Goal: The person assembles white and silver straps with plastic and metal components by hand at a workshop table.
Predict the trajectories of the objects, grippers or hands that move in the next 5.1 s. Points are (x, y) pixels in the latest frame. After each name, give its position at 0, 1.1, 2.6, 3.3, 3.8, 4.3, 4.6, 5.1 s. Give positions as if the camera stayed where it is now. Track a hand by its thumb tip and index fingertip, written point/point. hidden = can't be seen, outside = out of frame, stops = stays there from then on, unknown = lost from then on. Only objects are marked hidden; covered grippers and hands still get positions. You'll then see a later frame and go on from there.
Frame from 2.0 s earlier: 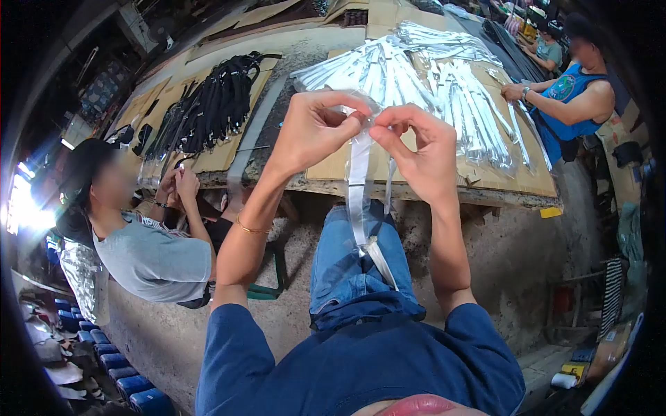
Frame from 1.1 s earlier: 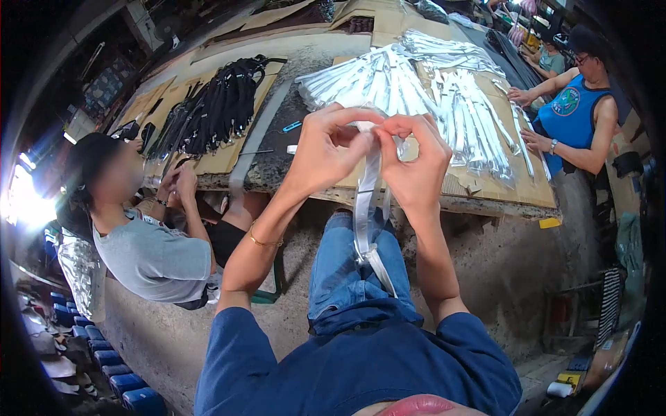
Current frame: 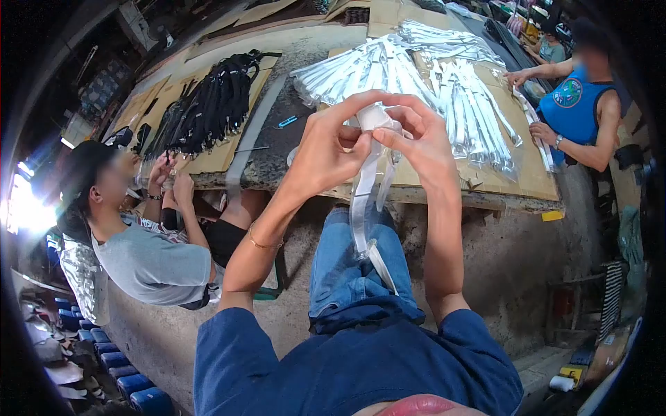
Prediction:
white suspenders in clear plastic sleeves: (365, 179) (349, 148) (349, 107) (339, 123) stops
roll of clear tape: (292, 158) (292, 158) (292, 158) (305, 188) (339, 220) (334, 218) (331, 217) (326, 214)
left hand: (366, 136)/(382, 96) (365, 114)/(363, 117) (309, 172)/(304, 162) (316, 196)/(310, 194) (342, 221)/(343, 215) (345, 206)/(346, 203) (346, 208)/(347, 206) (333, 215)/(332, 215)
right hand: (375, 131)/(384, 107) (379, 101)/(374, 100) (340, 97)/(335, 90) (334, 183)/(330, 184) (356, 221)/(356, 222) (354, 207)/(355, 210) (354, 208)/(355, 211) (352, 216)/(357, 210)

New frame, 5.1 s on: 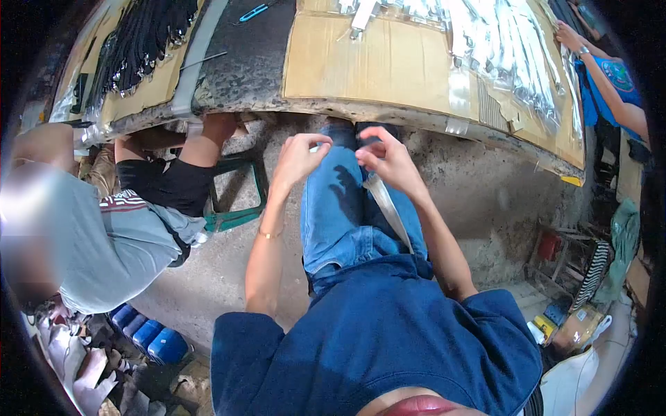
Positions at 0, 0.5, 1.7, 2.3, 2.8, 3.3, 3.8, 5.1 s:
white suspenders in clear plastic sleeves: (364, 12) (364, 12) (364, 12) (364, 12) (364, 12) (364, 12) outside outside
roll of clear tape: (317, 148) (321, 142) (255, 23) (268, 50) stops
left hand: (327, 148)/(326, 145) (315, 146)/(317, 140) (302, 34)/(283, 26) (299, 87)/(288, 75) (384, 88)/(366, 60) (364, 108)/(350, 92) (318, 91)/(314, 99) (361, 30)/(363, 25)
right hand: (358, 153)/(363, 141) (338, 135)/(355, 109) (344, 13)/(347, 2) (401, 75)/(396, 68) (391, 95)/(383, 73) (373, 105)/(370, 102) (370, 8)/(379, 6) (373, 26)/(390, 4)

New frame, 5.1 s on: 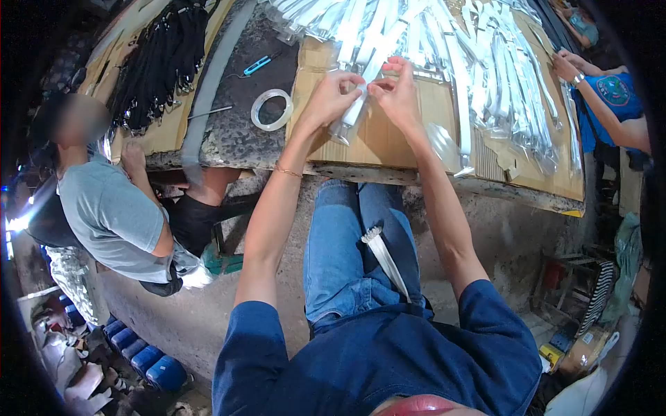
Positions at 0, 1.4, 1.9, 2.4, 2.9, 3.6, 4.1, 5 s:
white suspenders in clear plastic sleeves: (375, 64) (371, 70) (364, 79) (368, 61) (373, 56) (372, 104) stops
roll of clear tape: (272, 109) (272, 109) (272, 109) (272, 109) (272, 109) (278, 101) (268, 99) (334, 194)
left hand: (360, 91)/(362, 85) (361, 127)/(364, 108) (361, 123)/(363, 104) (359, 126)/(361, 105) (360, 126)/(362, 106) (291, 101)/(277, 90) (288, 106)/(282, 108) (342, 204)/(329, 201)
right hand: (371, 86)/(388, 61) (369, 88)/(382, 63) (371, 73)/(373, 73) (367, 78)/(369, 76) (366, 89)/(364, 81) (446, 158)/(446, 148) (306, 91)/(297, 87) (368, 200)/(366, 208)

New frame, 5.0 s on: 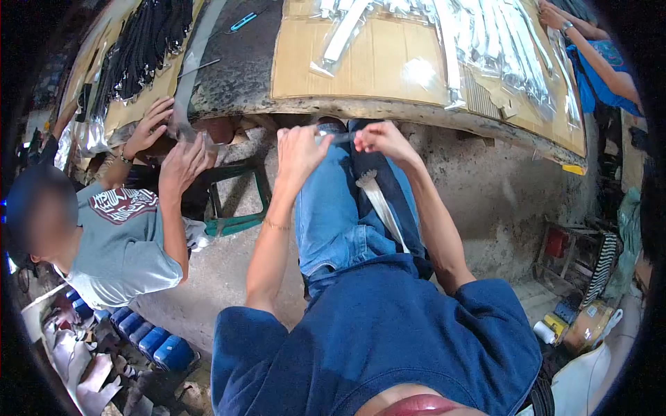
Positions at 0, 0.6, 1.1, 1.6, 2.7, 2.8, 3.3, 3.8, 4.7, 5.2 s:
roll of clear tape: (323, 133) (324, 130) (318, 133) (311, 147) (312, 145) (311, 145) (313, 146) (320, 140) (264, 63) (244, 37)
left hand: (330, 138)/(317, 137) (333, 129)/(320, 128) (321, 134)/(317, 121) (316, 160)/(309, 147) (335, 163)/(326, 159) (336, 163)/(327, 160) (338, 164)/(330, 156) (335, 151)/(322, 139) (293, 27)/(267, 31) (295, 39)/(274, 33)
right hand: (357, 134)/(356, 143) (355, 126)/(352, 129) (354, 145)/(353, 130) (327, 160)/(340, 121) (341, 149)/(358, 119) (341, 149)/(358, 118) (343, 149)/(355, 123) (347, 144)/(367, 123) (299, 29)/(324, 12) (315, 9)/outside

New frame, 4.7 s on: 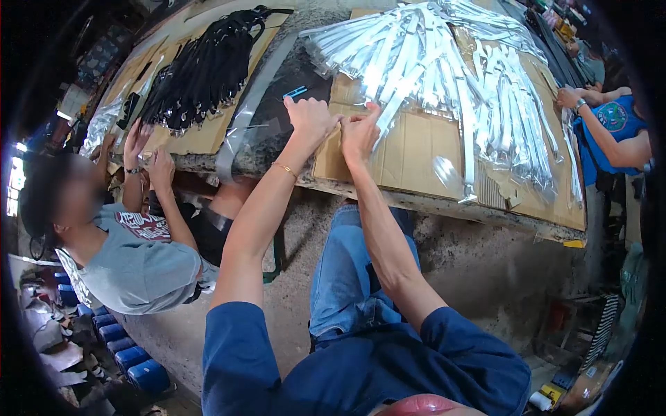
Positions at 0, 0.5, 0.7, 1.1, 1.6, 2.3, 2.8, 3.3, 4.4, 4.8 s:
white suspenders in clear plastic sleeves: (400, 96) (400, 96) (400, 96) (400, 96) (401, 101) (391, 100) (390, 104) (392, 101) (386, 107) (387, 106)
roll of clear tape: (313, 144) (297, 112) (305, 114) (324, 119) stops
left hand: (341, 114)/(318, 111) (340, 125)/(323, 114) (338, 103)/(323, 95) (441, 225)/(437, 222) (451, 182)/(440, 185) (468, 149)/(464, 147) (469, 155)/(466, 142) (468, 153)/(464, 146) stops
right hand: (346, 118)/(369, 105) (365, 107)/(381, 93) (453, 144)/(458, 133) (494, 212)/(510, 200) (469, 185)/(493, 165) (497, 174)/(508, 166) (493, 167)/(495, 164) (476, 133)/(477, 134) (472, 137)/(475, 134) (472, 130)/(477, 124)

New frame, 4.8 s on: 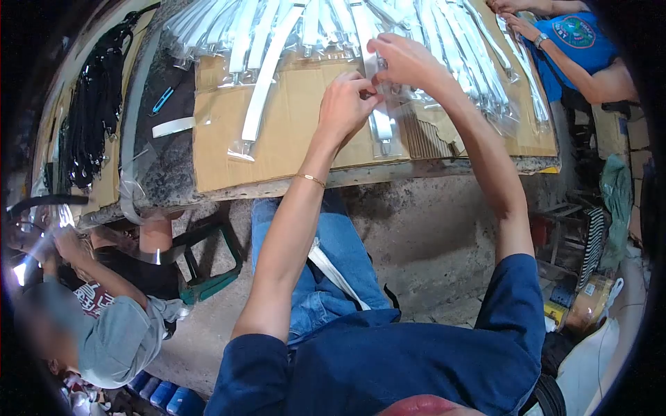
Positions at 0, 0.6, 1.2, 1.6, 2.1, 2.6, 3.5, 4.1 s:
white suspenders in clear plastic sleeves: (267, 69) (269, 66) (273, 56) (282, 55) outside outside outside outside
left hand: (380, 98)/(372, 95) (382, 96)/(371, 92) (366, 87)/(368, 84) (370, 83)/(363, 77) (363, 67)/(344, 52) (261, 155)/(262, 146) unknown
right hand: (382, 65)/(387, 56) (393, 85)/(385, 71) (389, 50)/(380, 41) outside unknown

